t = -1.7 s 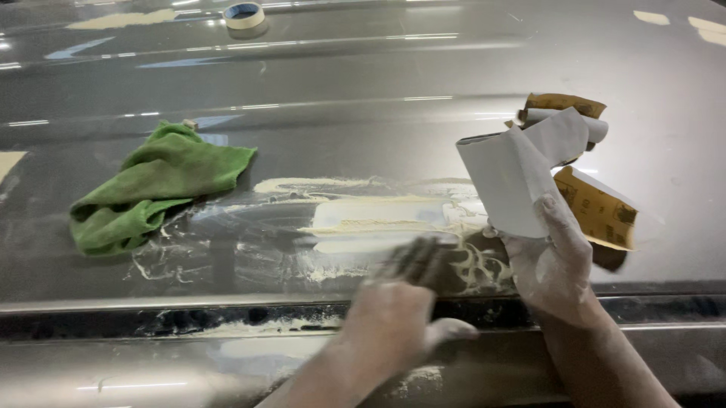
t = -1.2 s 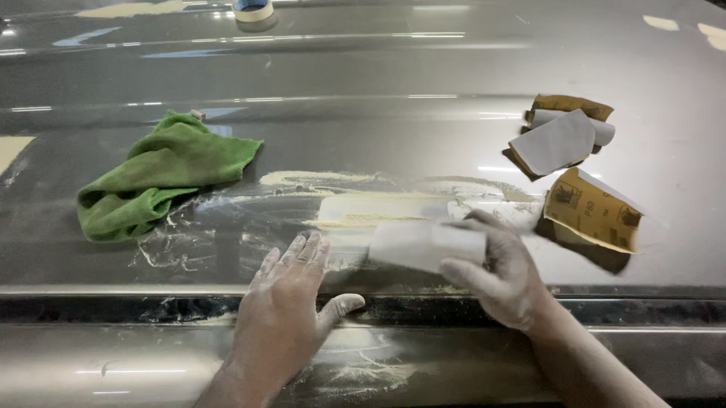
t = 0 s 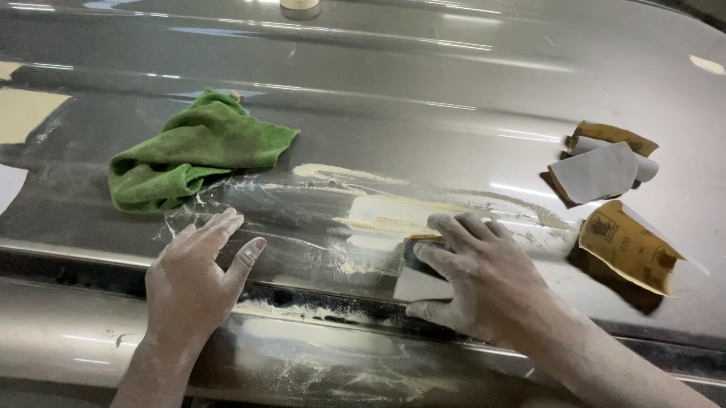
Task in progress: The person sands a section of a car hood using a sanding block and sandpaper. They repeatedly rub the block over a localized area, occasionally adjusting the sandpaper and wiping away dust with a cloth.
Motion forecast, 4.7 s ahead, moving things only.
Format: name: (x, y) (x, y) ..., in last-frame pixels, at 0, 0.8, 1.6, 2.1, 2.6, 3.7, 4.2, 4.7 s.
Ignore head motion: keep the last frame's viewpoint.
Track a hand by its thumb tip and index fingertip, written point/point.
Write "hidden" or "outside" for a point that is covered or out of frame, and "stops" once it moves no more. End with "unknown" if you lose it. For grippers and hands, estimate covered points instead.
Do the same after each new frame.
sanding block wrapped in white sandpaper: (438, 272) (434, 272) (385, 267) (374, 258) (391, 267) (393, 276) (369, 255) (403, 272)
left hand: (263, 246)/(237, 220) (282, 245)/(257, 207) (331, 179)/(335, 147) (332, 179)/(340, 146) (346, 169)/(355, 143) (395, 165)/(392, 139) (394, 170)/(391, 146) (385, 167)/(387, 154)
right hand: (418, 314)/(424, 246) (409, 299)/(410, 260) (350, 284)/(356, 245) (352, 285)/(352, 250) (351, 287)/(353, 246) (351, 288)/(357, 249) (335, 276)/(351, 236) (355, 284)/(357, 250)

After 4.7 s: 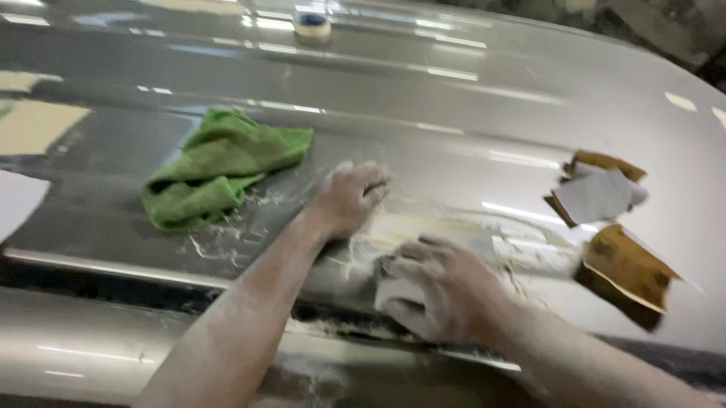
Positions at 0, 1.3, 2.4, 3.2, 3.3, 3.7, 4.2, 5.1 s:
sanding block wrapped in white sandpaper: (415, 288) (485, 300) (405, 276) (416, 291) (488, 299) (379, 279) (436, 297) (553, 280)
left hand: (394, 188)/(395, 176) (379, 180)/(382, 156) (387, 171)/(384, 146) (386, 174)/(383, 146) (385, 175)/(380, 147) (388, 169)/(386, 143) (384, 170)/(381, 142) (356, 204)/(357, 208)
right hand: (371, 298)/(370, 266) (457, 320)/(444, 280) (368, 297)/(372, 255) (388, 310)/(375, 269) (455, 321)/(449, 278) (342, 298)/(345, 258) (404, 314)/(400, 278) (580, 232)/(530, 239)

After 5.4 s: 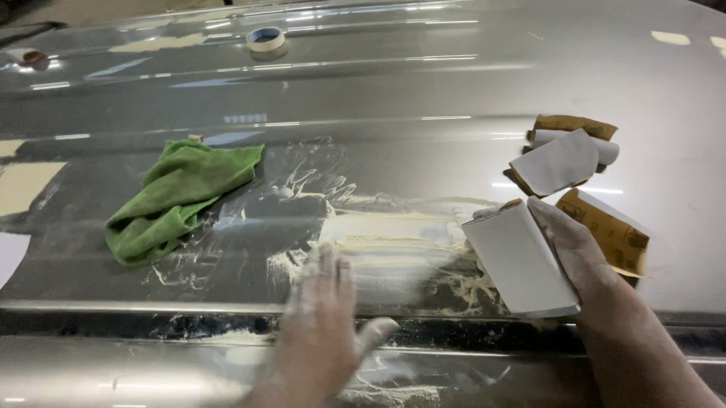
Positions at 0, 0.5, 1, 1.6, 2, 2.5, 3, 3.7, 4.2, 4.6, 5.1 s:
sanding block wrapped in white sandpaper: (520, 258) (518, 257) (520, 263) (518, 259) (509, 259) (409, 248) (364, 230) (357, 223) (378, 231) (362, 225) (393, 230)
left hand: (382, 326)/(338, 262) (499, 354)/(459, 254) (371, 336)/(330, 253) (448, 340)/(400, 261) (391, 322)/(358, 252) (286, 260)/(267, 232) (274, 232)/(263, 215) (277, 225)/(270, 207) (278, 214)/(273, 202) (290, 198)/(288, 200) (303, 188)/(299, 189)
right hand: (535, 202)/(500, 217) (540, 197)/(507, 204) (541, 209)/(504, 219) (528, 252)/(503, 209) (529, 210)/(482, 191) (389, 270)/(387, 245) (338, 252)/(340, 238) (333, 249)/(333, 232) (338, 256)/(339, 240) (336, 255)/(338, 238) (374, 254)/(374, 242)

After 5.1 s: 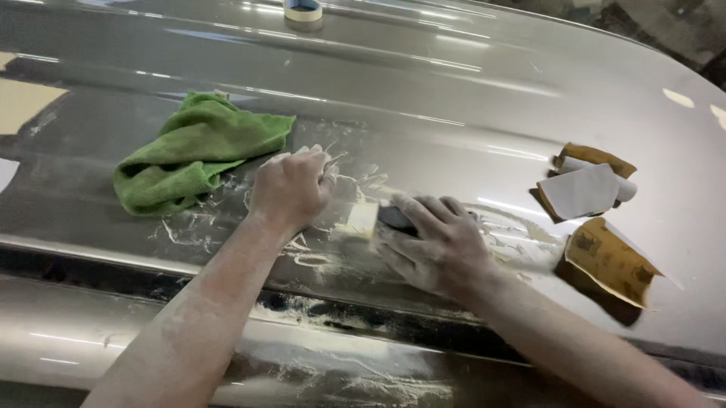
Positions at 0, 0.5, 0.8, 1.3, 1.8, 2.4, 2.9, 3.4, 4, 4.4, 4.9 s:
sanding block wrapped in white sandpaper: (413, 228) (475, 243) (490, 249) (485, 237) (505, 247) (483, 245) (457, 237) (414, 223) (394, 221) (468, 246) (553, 231)
left hand: (326, 169)/(321, 169) (329, 169)/(326, 172) (340, 163)/(333, 171) (361, 171)/(352, 169) (369, 171)/(359, 169) (387, 168)/(377, 173) (397, 165)/(386, 169) (396, 164)/(387, 170) (375, 152)/(372, 157) (302, 204)/(308, 178) (428, 348)/(383, 258)
right hand: (390, 248)/(392, 236) (435, 258)/(439, 247) (446, 261)/(450, 248) (462, 258)/(463, 242) (463, 265)/(470, 248) (440, 260)/(444, 250) (422, 253)/(424, 244) (387, 249)/(394, 237) (353, 253)/(358, 233) (444, 254)/(443, 251) (574, 191)/(550, 180)

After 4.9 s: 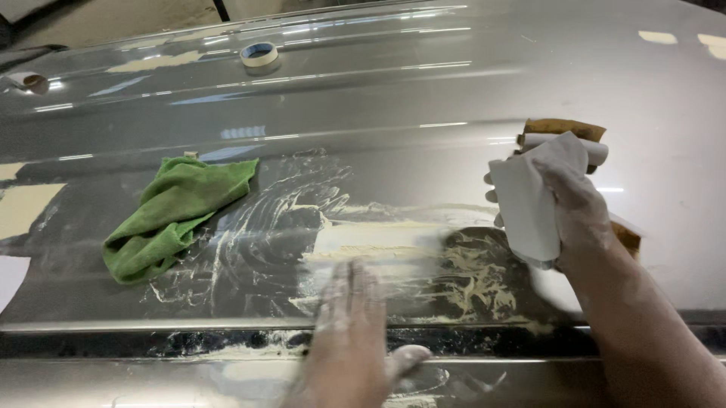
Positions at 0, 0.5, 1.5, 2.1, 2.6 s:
sanding block wrapped in white sandpaper: (526, 211) (537, 203) (526, 206) (519, 213) (401, 224)
left hand: (420, 353)/(364, 272) (470, 322)/(431, 261) (497, 310)/(457, 232) (365, 295)/(333, 230) (305, 226)/(305, 206)
right hand: (533, 167)/(515, 159) (556, 155)/(533, 148) (542, 162)/(521, 156) (529, 173)/(510, 162) (372, 243)/(376, 213)

